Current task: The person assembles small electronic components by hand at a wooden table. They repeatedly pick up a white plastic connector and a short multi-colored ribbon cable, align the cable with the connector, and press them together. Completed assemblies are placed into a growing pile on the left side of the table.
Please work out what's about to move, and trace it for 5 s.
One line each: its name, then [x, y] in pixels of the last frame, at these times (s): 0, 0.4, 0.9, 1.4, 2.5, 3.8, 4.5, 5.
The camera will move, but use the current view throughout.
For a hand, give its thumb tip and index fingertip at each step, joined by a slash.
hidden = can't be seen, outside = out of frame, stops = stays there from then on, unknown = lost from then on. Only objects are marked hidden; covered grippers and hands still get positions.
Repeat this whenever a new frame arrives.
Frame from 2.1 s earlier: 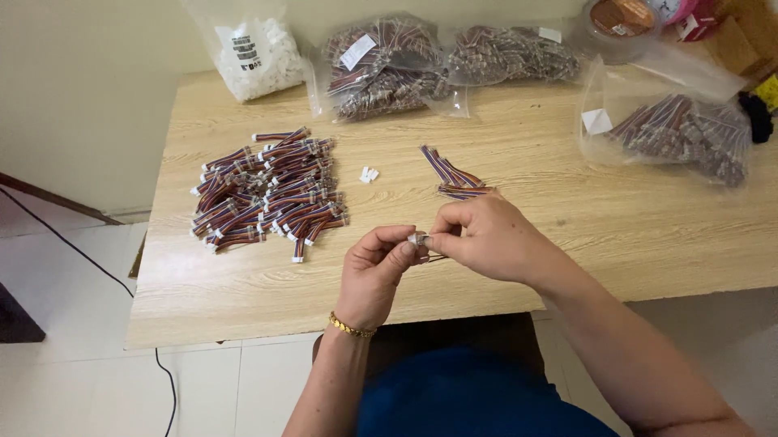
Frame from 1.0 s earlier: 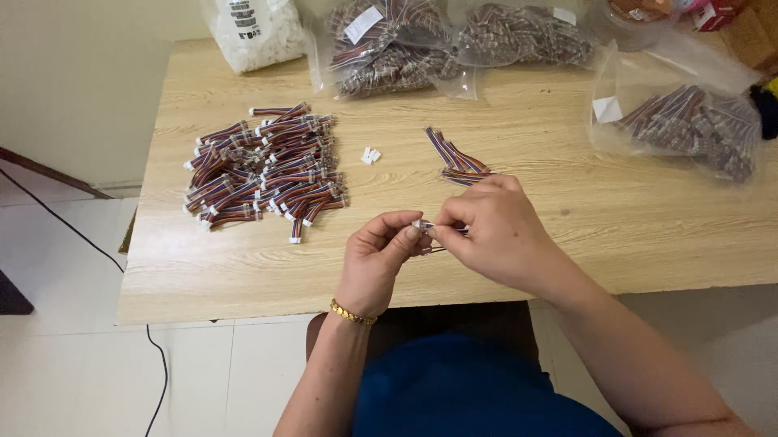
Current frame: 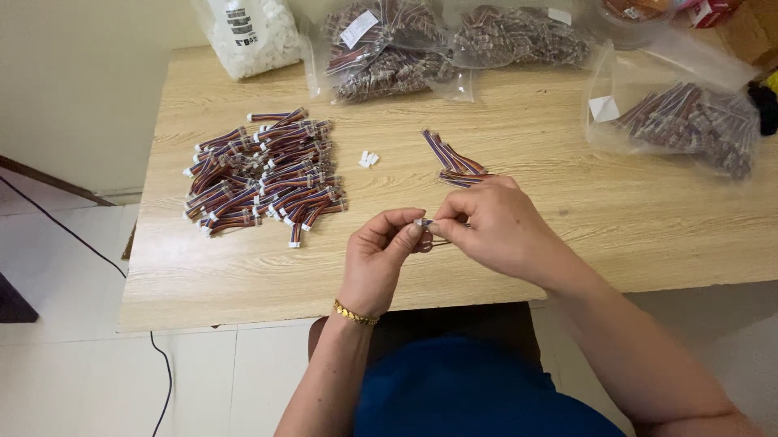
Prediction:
short multi-colored ribbon cable: [451, 231] [451, 228] [452, 231] [453, 232] [448, 228] [451, 231] [447, 224] [441, 212]
left hand: [416, 227]/[419, 213] [417, 226]/[418, 212] [421, 232]/[421, 216] [423, 234]/[421, 218] [416, 227]/[418, 214] [418, 232]/[421, 220] [415, 223]/[419, 215] [412, 209]/[415, 202]
right hand: [438, 225]/[442, 231] [433, 225]/[447, 230] [434, 225]/[440, 229] [438, 231]/[446, 237] [439, 226]/[449, 230] [436, 229]/[447, 233] [428, 220]/[440, 227] [424, 207]/[435, 211]

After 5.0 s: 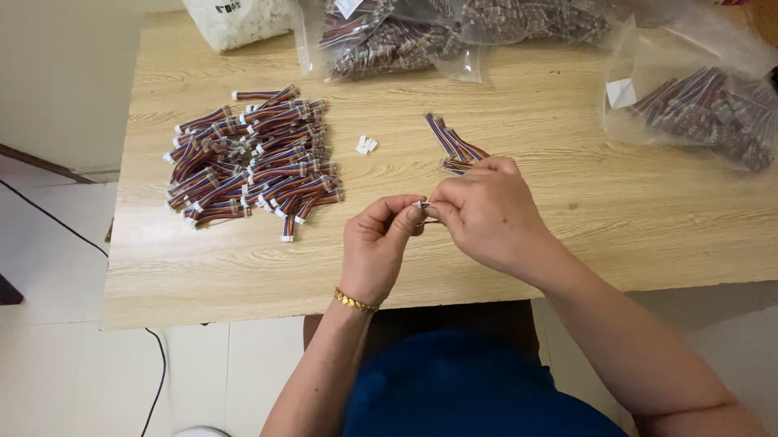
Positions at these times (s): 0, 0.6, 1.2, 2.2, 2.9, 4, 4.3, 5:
white plastic connector: [418, 206] [398, 168] [394, 167] [416, 184] [421, 199] [422, 208] stops
short multi-colored ribbon cable: [449, 212] [431, 177] [429, 183] [447, 193] [454, 206] [453, 210] stops
left hand: [416, 208]/[419, 199] [372, 170]/[387, 161] [429, 197]/[429, 203] [416, 202]/[418, 197] [419, 200]/[424, 191] [414, 203]/[425, 190] stops
right hand: [431, 208]/[443, 212] [460, 181]/[455, 179] [454, 195]/[452, 198] [437, 202]/[437, 207] [438, 219]/[445, 228] [446, 220]/[456, 228] stops

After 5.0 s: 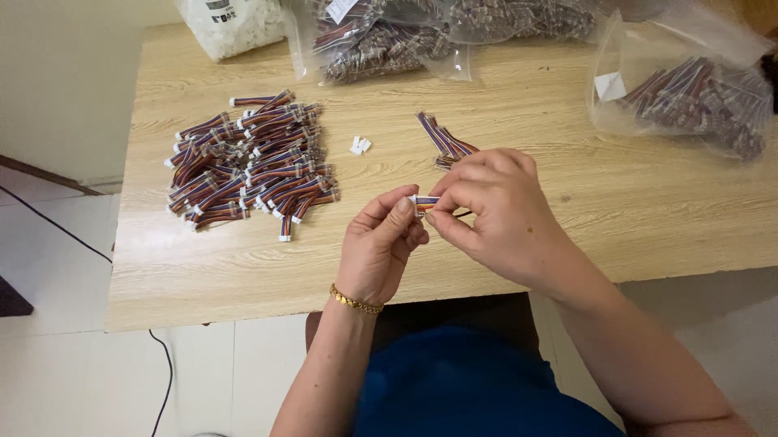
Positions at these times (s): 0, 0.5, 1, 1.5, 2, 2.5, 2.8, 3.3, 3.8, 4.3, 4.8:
short multi-colored ribbon cable: [441, 204] [441, 204] [439, 203] [440, 199] [438, 198] [438, 196] [441, 193] [439, 192] [276, 165] [283, 171] hidden
short multi-colored ribbon cable: hidden hidden hidden hidden hidden hidden hidden hidden [470, 162] [474, 163] [457, 145]
left hand: [406, 200]/[417, 186] [406, 200]/[417, 188] [406, 202]/[415, 189] [408, 201]/[412, 185] [406, 202]/[409, 187] [404, 199]/[409, 187] [412, 199]/[413, 187] [410, 196]/[410, 186] [257, 175]/[247, 172] [302, 185]/[288, 168] [396, 176]/[389, 151]
right hand: [435, 211]/[446, 221] [434, 208]/[444, 219] [434, 206]/[443, 218] [431, 204]/[438, 210] [419, 204]/[432, 213] [429, 203]/[432, 206] [427, 200]/[435, 205] [418, 196]/[427, 201] [504, 171]/[509, 159] [498, 173]/[501, 164] [497, 149]/[502, 140]

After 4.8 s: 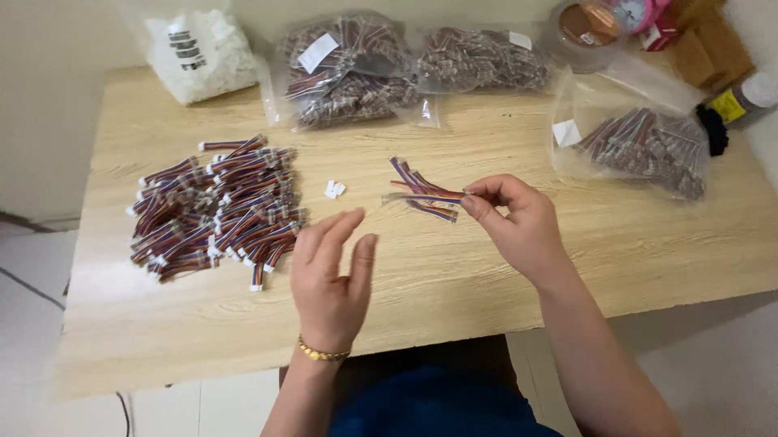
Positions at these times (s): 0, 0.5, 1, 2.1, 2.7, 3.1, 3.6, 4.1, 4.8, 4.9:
short multi-colored ribbon cable: [428, 198] [435, 245] [416, 256] [424, 264] [438, 254] [434, 260] [430, 262] [424, 261] [424, 251] [425, 250]
left hand: [369, 236]/[361, 213] [439, 264]/[430, 242] [420, 263]/[427, 262] [428, 264]/[433, 269] [412, 266]/[419, 272] [415, 264]/[421, 271] [408, 262]/[407, 269] [407, 259]/[407, 262] [415, 243]/[413, 241] [416, 243]/[415, 242]
right hand: [466, 201]/[470, 193] [459, 240]/[456, 223] [436, 245]/[433, 238] [444, 255]/[438, 253] [464, 241]/[461, 230] [446, 252]/[441, 247] [439, 255]/[451, 254] [425, 254]/[435, 262] [422, 255]/[420, 257] [423, 254]/[421, 256]

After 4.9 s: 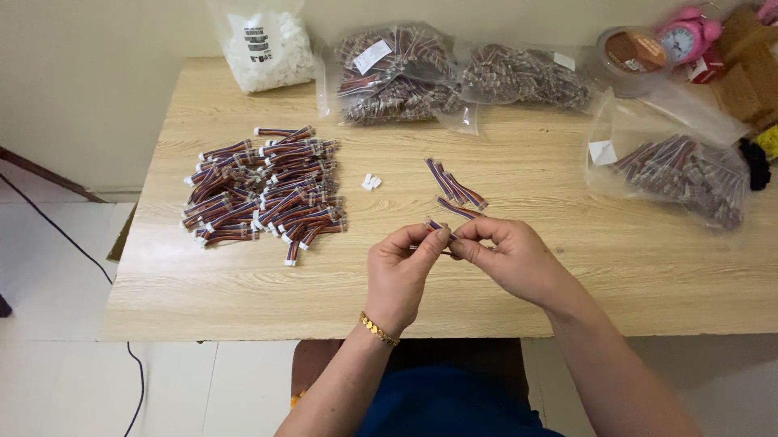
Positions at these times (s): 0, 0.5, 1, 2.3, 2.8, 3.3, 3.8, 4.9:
left hand: [446, 231]/[445, 231] [433, 221]/[441, 228] [443, 230]/[446, 233] [442, 232]/[446, 230] [443, 234]/[445, 227] [440, 232]/[443, 229] [441, 236]/[442, 231] [421, 226]/[429, 223]

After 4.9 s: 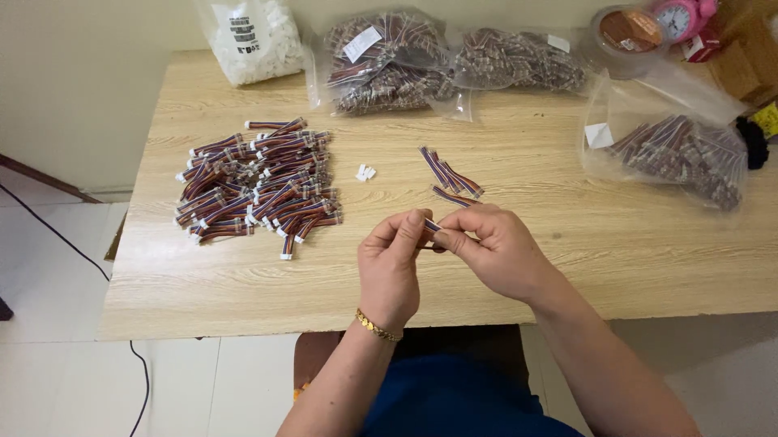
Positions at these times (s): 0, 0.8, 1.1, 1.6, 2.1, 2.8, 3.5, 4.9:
left hand: [417, 216]/[425, 213] [394, 210]/[426, 206] [413, 214]/[428, 212] [424, 222]/[432, 216] [425, 219]/[431, 220] [401, 220]/[420, 206] [396, 226]/[416, 207] [413, 232]/[419, 233]

